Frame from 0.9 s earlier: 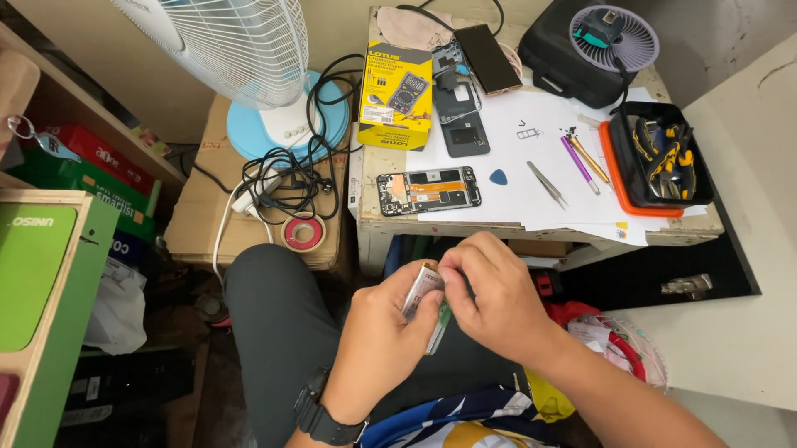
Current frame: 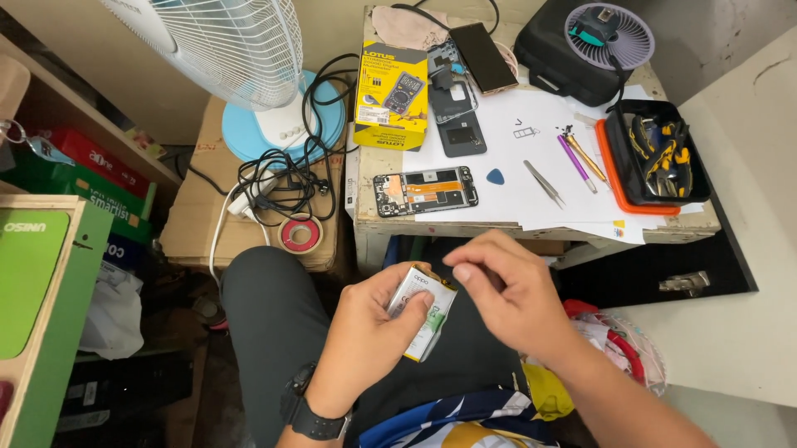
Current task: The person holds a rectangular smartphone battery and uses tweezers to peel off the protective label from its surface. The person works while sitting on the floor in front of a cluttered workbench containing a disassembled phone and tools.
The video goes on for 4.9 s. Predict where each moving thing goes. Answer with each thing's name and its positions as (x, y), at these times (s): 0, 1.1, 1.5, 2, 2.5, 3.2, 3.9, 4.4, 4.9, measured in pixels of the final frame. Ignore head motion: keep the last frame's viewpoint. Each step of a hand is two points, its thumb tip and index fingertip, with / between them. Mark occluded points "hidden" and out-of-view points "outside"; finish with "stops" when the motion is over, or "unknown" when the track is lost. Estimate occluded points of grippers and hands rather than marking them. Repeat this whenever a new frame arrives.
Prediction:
left hand: (424, 296)/(436, 277) (428, 295)/(441, 279) (422, 289)/(429, 266) (428, 292)/(435, 271) (431, 300)/(441, 278) (438, 302)/(447, 287) stops
right hand: (458, 268)/(444, 264) (455, 271)/(454, 276) (471, 269)/(457, 267) (457, 283)/(459, 282) (466, 283)/(467, 290) (476, 286)/(474, 297) (479, 287)/(478, 301) (480, 282)/(466, 287) (477, 275)/(458, 273)

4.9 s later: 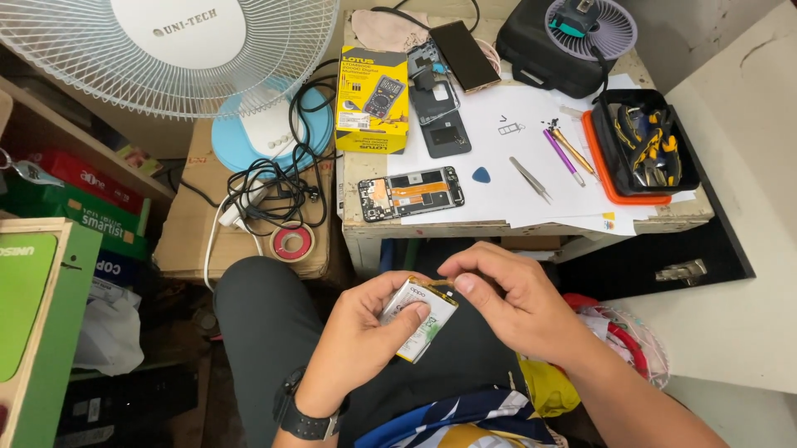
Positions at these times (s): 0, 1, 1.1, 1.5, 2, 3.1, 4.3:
white smartphone battery: (418, 320) (408, 312) (410, 309) (434, 317) (414, 304) (416, 302) (423, 305)
thin yellow-black tape strip: (438, 283) (442, 281) (436, 291) (440, 293) (436, 302) (472, 263) (561, 113)
left hand: (426, 305)/(437, 288) (412, 294)/(412, 268) (414, 295)/(422, 289) (435, 306)/(447, 319) (425, 305)/(424, 309) (423, 296)/(424, 302) (432, 300)/(433, 304)
right hand: (459, 277)/(442, 275) (461, 268)/(443, 262) (461, 272)/(443, 263) (461, 282)/(447, 266) (459, 294)/(443, 299) (494, 251)/(486, 242) (577, 99)/(571, 93)

